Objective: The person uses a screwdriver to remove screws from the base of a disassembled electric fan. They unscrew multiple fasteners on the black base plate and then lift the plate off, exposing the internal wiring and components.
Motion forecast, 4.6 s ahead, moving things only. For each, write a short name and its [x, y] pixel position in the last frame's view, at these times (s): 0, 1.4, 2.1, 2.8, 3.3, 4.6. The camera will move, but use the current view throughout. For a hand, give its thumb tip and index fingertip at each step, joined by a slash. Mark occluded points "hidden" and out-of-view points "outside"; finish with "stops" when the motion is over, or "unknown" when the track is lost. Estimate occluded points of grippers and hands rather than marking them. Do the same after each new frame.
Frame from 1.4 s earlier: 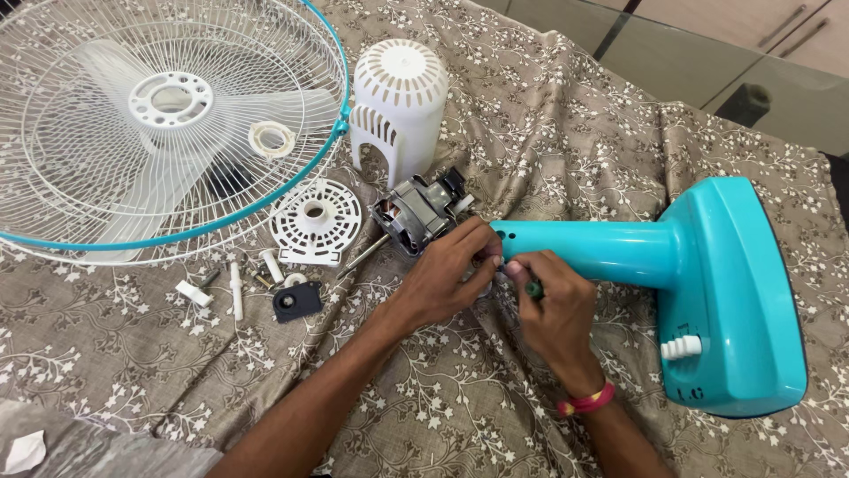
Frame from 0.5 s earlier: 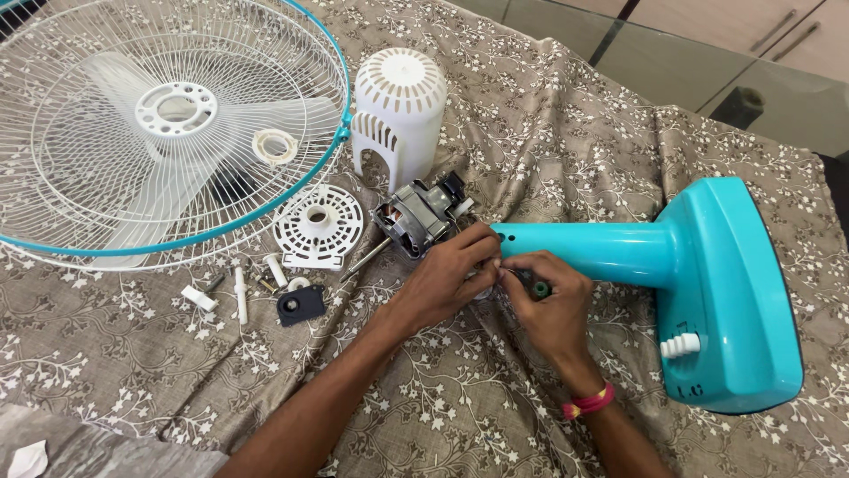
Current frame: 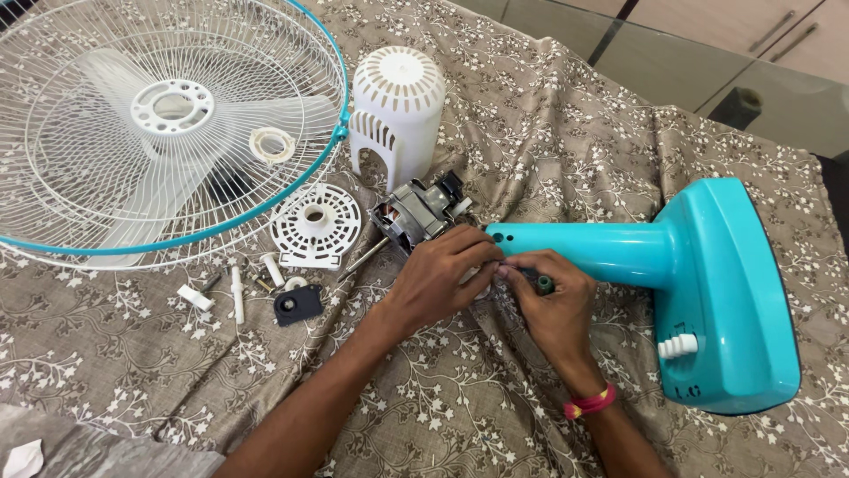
green-handled screwdriver: [541, 283] [524, 280] [503, 300] [549, 281] [555, 271] [550, 272]
bundle of coloured wires: [499, 266] [491, 260] [473, 279] [502, 263] [509, 264] [508, 267]
left hand: [497, 271]/[495, 257] [492, 261]/[479, 251] [480, 239]/[473, 235] [493, 264]/[488, 256] [499, 269]/[506, 257] [499, 266]/[498, 254]
right hand: [504, 270]/[508, 259] [495, 264]/[494, 258] [476, 284]/[478, 284] [510, 262]/[511, 258] [524, 252]/[513, 252] [516, 261]/[511, 259]

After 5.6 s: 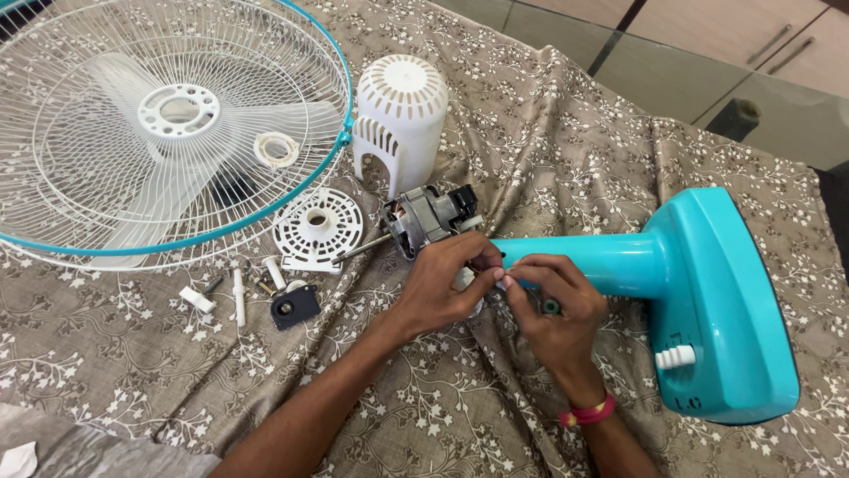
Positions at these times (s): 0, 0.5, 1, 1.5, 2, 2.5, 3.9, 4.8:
green-handled screwdriver: [549, 305] [548, 317] [541, 320] [547, 290] [576, 286] [552, 322] [546, 324] [552, 302]
bundle of coloured wires: [503, 278] [506, 278] [501, 280] [506, 286] [505, 284] [506, 283] [509, 275] [475, 249]
left hand: [499, 275]/[495, 265] [499, 275]/[496, 267] [504, 279]/[500, 273] [502, 279]/[504, 279] [492, 272]/[502, 271] [493, 274]/[498, 268] [485, 277]/[493, 270] [493, 282]/[507, 273]
right hand: [510, 279]/[514, 270] [527, 279]/[519, 269] [521, 287]/[510, 273] [518, 280]/[520, 285] [548, 261]/[543, 260] [530, 291]/[520, 280] [533, 296]/[519, 275] [526, 285]/[524, 297]

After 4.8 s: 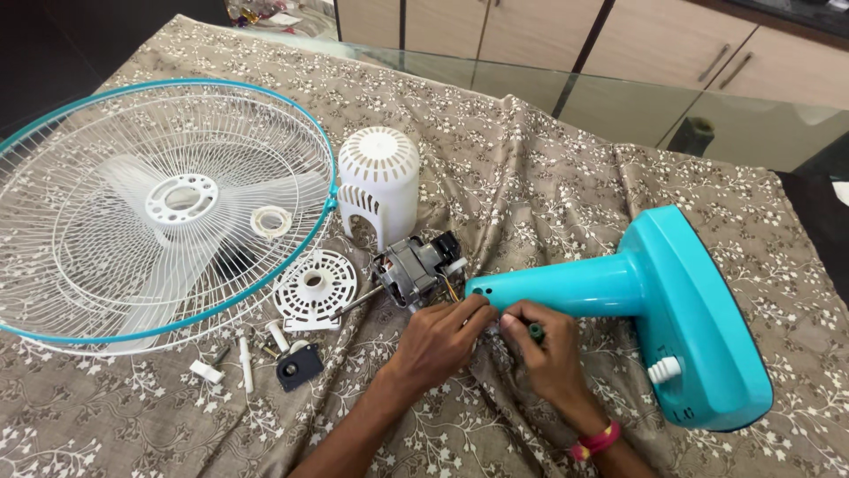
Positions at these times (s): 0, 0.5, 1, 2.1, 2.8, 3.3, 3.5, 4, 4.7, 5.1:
green-handled screwdriver: [535, 331] [536, 359] [534, 333] [533, 337] [539, 360] [531, 338] [551, 325] [552, 318] stops
bundle of coloured wires: [454, 292] [451, 292] [451, 290] [454, 291] [455, 291] [454, 292] [491, 304] stops
left hand: [477, 321]/[488, 310] [478, 319]/[485, 312] [476, 318]/[484, 312] [489, 330]/[485, 321] [479, 327]/[489, 314] [486, 331]/[487, 319] [473, 300]/[471, 296] [472, 395]/[479, 398] [501, 354]/[533, 342] [535, 321]/[588, 306]
right hand: [509, 319]/[510, 330] [511, 328]/[506, 317] [509, 317]/[510, 324] [508, 323]/[511, 329] [515, 333]/[508, 319] [506, 320]/[502, 334] [523, 307]/[522, 310] [545, 315]/[532, 273] [552, 310]/[542, 273] [558, 316]/[547, 260]

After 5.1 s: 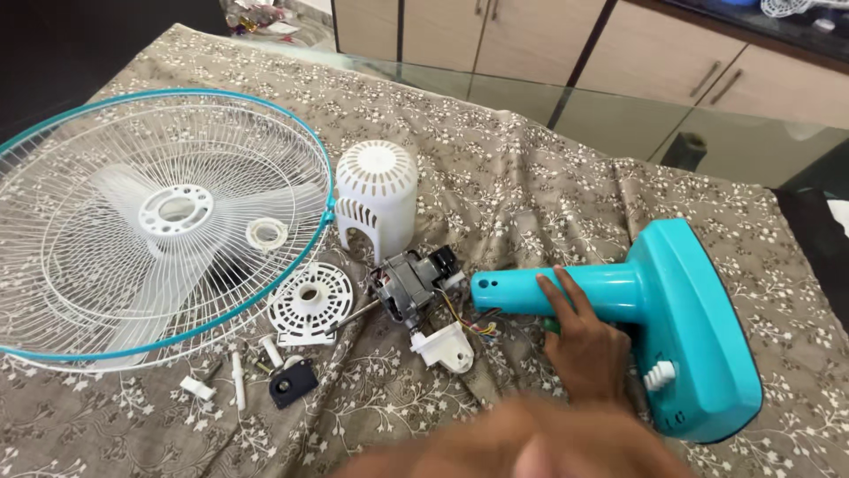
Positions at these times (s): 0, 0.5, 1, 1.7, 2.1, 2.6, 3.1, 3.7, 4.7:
turquoise fan base with stand: [667, 316] [668, 300] [679, 308] [677, 313] [677, 313] [665, 307] [649, 319] [633, 319] [606, 326]
grey metal fan motor: [409, 283] [406, 273] [417, 262] [417, 262] [415, 266] [417, 264] [434, 246] [479, 192] [470, 199]
green-handled screwdriver: [550, 327] [555, 309] [566, 309] [587, 367] [844, 341] hidden hidden hidden hidden
left hand: [529, 339]/[583, 323] [456, 353]/[457, 285] [447, 316]/[457, 302] [455, 304]/[458, 301] [447, 308]/[421, 266] [438, 300]/[378, 238] [463, 267]/[390, 226] [497, 220]/[462, 165] [522, 341]/[514, 306]
right hand: [554, 329]/[543, 273] [562, 318]/[546, 262] [573, 312]/[564, 255] [547, 333]/[549, 313] [776, 288]/[759, 282] [701, 244]/[669, 237] [682, 268]/[656, 259] [676, 282]/[650, 287] [675, 327]/[660, 286]

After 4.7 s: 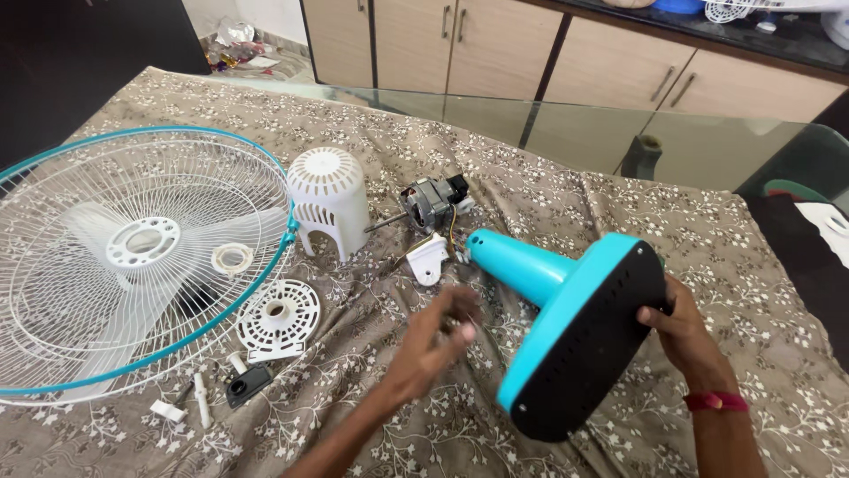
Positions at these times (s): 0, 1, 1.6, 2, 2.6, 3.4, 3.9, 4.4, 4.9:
turquoise fan base with stand: [577, 319] [549, 288] [560, 285] stops
green-handled screwdriver: hidden [635, 305] [623, 304] [587, 346] [596, 343] [520, 413] [520, 413] [550, 430] [608, 370]
left hand: [475, 333]/[475, 303] [491, 341]/[473, 278] [512, 356]/[491, 289] [510, 352]/[488, 297] [521, 375]/[496, 297] [516, 379]/[501, 304] [515, 377]/[482, 296] [515, 374]/[486, 298] [518, 377]/[495, 300]
right hand: [641, 314]/[629, 277] [599, 308]/[620, 286] [617, 294]/[614, 289] [590, 337]/[598, 327] [599, 341]/[637, 335] [564, 338]/[565, 334] [526, 438]/[541, 404] [563, 439]/[574, 425] [612, 352]/[628, 344]

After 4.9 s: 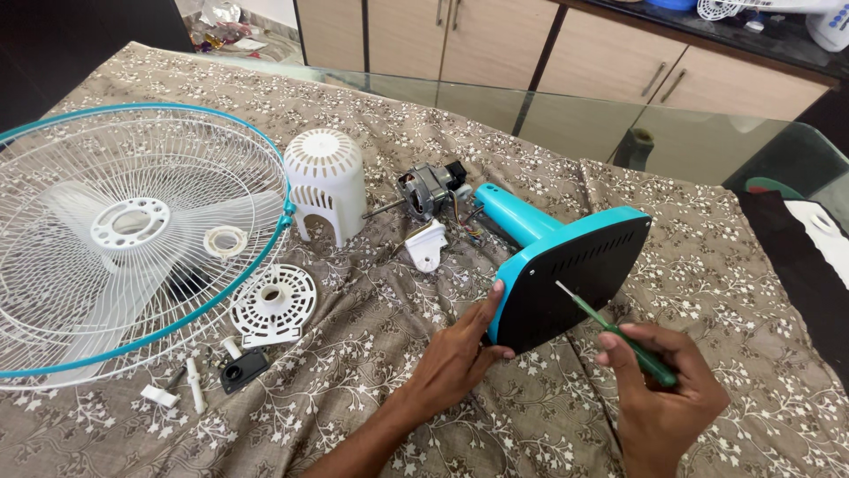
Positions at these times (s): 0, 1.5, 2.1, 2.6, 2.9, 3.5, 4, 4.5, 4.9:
green-handled screwdriver: [621, 339] [568, 222] [596, 229] [613, 220] [534, 260] [472, 215] [470, 222] [484, 219] [481, 220]
left hand: [515, 359]/[495, 282] [465, 239]/[470, 232] [444, 248]/[455, 236] [451, 241]/[455, 238] [456, 222]/[460, 216] [450, 217]/[451, 209] [445, 209]/[445, 205] [450, 233]/[458, 217] [454, 226]/[459, 216]
right hand: [611, 332]/[627, 324] [558, 247]/[550, 223] [582, 249]/[578, 224] [595, 241]/[591, 218] [506, 293]/[503, 284] [458, 221]/[462, 216] [460, 226]/[463, 227] [470, 234]/[481, 223] [465, 226]/[476, 221]

